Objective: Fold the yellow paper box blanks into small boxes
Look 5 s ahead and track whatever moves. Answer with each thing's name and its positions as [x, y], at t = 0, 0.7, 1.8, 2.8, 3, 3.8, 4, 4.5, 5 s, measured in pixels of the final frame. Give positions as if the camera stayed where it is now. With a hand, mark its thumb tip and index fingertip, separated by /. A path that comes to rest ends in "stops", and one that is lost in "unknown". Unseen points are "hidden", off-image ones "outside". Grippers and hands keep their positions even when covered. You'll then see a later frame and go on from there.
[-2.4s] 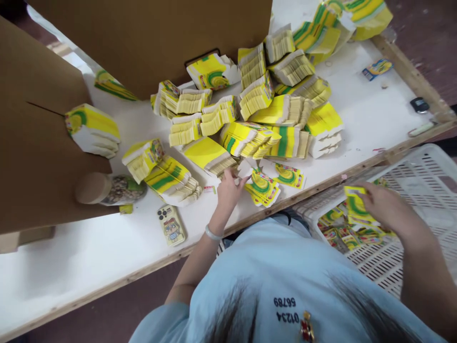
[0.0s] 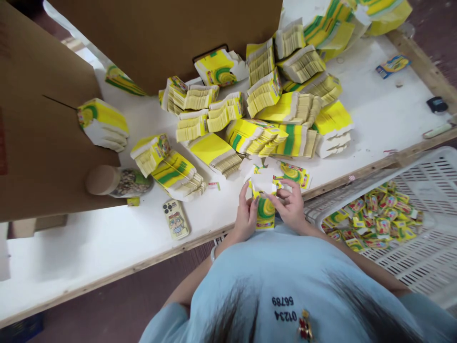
yellow paper box blank: [265, 206] [265, 217] hidden hidden hidden hidden hidden hidden hidden
yellow paper box blank: hidden [262, 178] [261, 178] [271, 180] [261, 182] [265, 214] [264, 218] [267, 215] [365, 210]
left hand: [257, 201]/[248, 183] [256, 202]/[261, 190] [248, 174]/[237, 167] [271, 211]/[266, 175] [266, 199]/[266, 179] [256, 204]/[260, 201] [248, 196]/[250, 180] [260, 203]/[263, 191] [247, 173]/[238, 167]
right hand: [267, 197]/[272, 182] [268, 216]/[261, 199] [366, 192]/[371, 180] [269, 178]/[256, 162] [267, 172]/[257, 166] [268, 196]/[268, 203] [268, 209]/[261, 197] [268, 214]/[258, 198] [357, 191]/[353, 184]

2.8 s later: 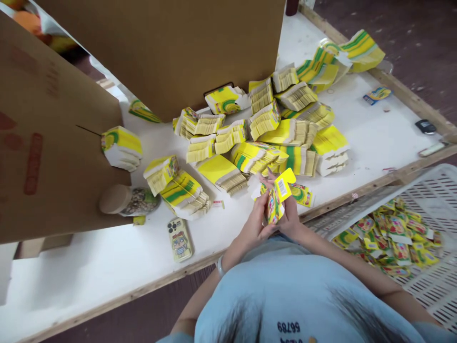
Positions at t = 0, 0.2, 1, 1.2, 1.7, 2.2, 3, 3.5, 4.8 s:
yellow paper box blank: [276, 198] [268, 200] [272, 233] [271, 237] [274, 234] [376, 230] hidden hidden hidden
yellow paper box blank: hidden hidden hidden [271, 196] [271, 196] [268, 196] [273, 198] [278, 201] [272, 218]
left hand: [277, 230]/[271, 193] [272, 217]/[272, 197] [263, 222]/[266, 219] [255, 214]/[256, 198] [267, 221]/[269, 209] [253, 191]/[244, 185] [278, 228]/[255, 183] [281, 229]/[272, 193] [269, 215]/[262, 197]
right hand: [275, 197]/[261, 182] [273, 191]/[263, 185] [275, 215]/[275, 222] [275, 228]/[268, 216] [275, 233]/[264, 216] [365, 210]/[360, 203] [271, 199]/[263, 185] unknown

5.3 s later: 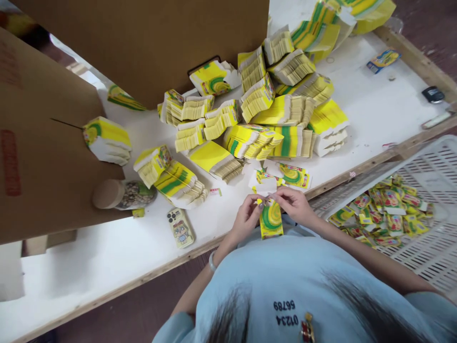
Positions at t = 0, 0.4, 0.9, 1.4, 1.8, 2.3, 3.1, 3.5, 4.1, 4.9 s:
yellow paper box blank: hidden [267, 181] [267, 181] [264, 180] [265, 189] [263, 189] [268, 219] [269, 217] [359, 207] hidden
left hand: [263, 207]/[262, 198] [262, 204]/[266, 200] [251, 194]/[250, 186] [251, 183]/[247, 191] [274, 217]/[252, 176] [263, 197]/[268, 196] [257, 207]/[262, 191] [264, 206]/[264, 191] [256, 169]/[244, 162] [260, 205]/[250, 170]
right hand: [273, 197]/[269, 199] [272, 217]/[264, 198] [288, 202]/[277, 191] [296, 185]/[301, 162] [264, 190]/[255, 186] [270, 182]/[272, 182] [270, 223]/[265, 205] [269, 215]/[261, 199] [349, 194]/[345, 185] [264, 184]/[260, 173]

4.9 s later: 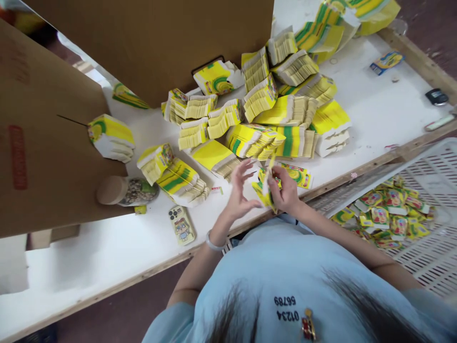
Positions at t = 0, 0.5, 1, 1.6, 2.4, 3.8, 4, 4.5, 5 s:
yellow paper box blank: [266, 186] [267, 199] [270, 214] [270, 216] hidden hidden hidden hidden hidden
yellow paper box blank: hidden hidden hidden [266, 180] [265, 181] [270, 191] [269, 196] [282, 212] [278, 217]
left hand: [262, 202]/[253, 168] [266, 204]/[270, 196] [262, 211]/[263, 199] [265, 205]/[265, 192] [251, 171]/[245, 171] [277, 200]/[278, 190] [280, 204]/[273, 201] [280, 214]/[266, 190] unknown
right hand: [266, 183]/[263, 171] [274, 189]/[275, 186] [270, 198]/[265, 200] [270, 214]/[262, 199] [370, 194]/[381, 178] unknown

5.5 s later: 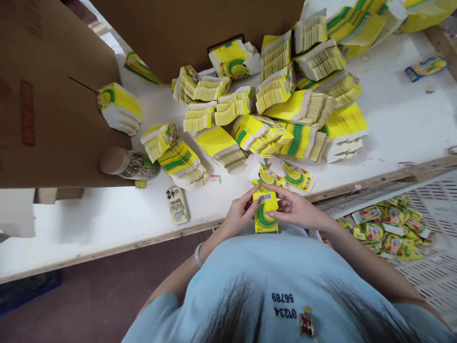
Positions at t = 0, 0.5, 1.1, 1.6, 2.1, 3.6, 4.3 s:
yellow paper box blank: [269, 176] [266, 178] [258, 177] [269, 182] [264, 196] [314, 201] hidden
yellow paper box blank: hidden hidden hidden hidden hidden [270, 180] [258, 176]
left hand: [261, 201]/[262, 188] [252, 167]/[245, 164] [244, 184]/[247, 175] [269, 203]/[269, 173] [259, 193]/[264, 186] [253, 174]/[248, 166] [243, 176]/[246, 181]
right hand: [269, 213]/[259, 190] [359, 204]/[368, 196] [255, 181]/[253, 167] [270, 179]/[260, 173] [268, 190]/[275, 179] [322, 194]/[314, 186] [253, 178]/[253, 163]

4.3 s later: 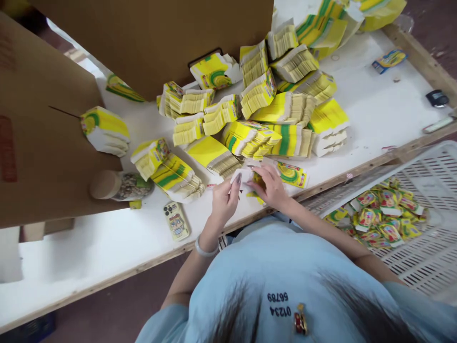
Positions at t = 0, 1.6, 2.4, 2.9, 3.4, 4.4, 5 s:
yellow paper box blank: [253, 180] [267, 213] [372, 215] hidden hidden hidden hidden
yellow paper box blank: hidden [264, 179] [263, 182] [253, 186] [268, 183] [265, 193] [265, 214]
left hand: [239, 182]/[243, 186] [259, 202]/[263, 190] [249, 172]/[240, 168] [239, 188]/[246, 193] [275, 214]/[260, 173] [255, 192]/[237, 174] [252, 200]/[255, 192]
right hand: [249, 183]/[247, 168] [268, 212]/[262, 196] [359, 198]/[359, 192] [251, 192]/[250, 173] [269, 182]/[257, 173] [262, 183]/[266, 170] [264, 218]/[258, 199]

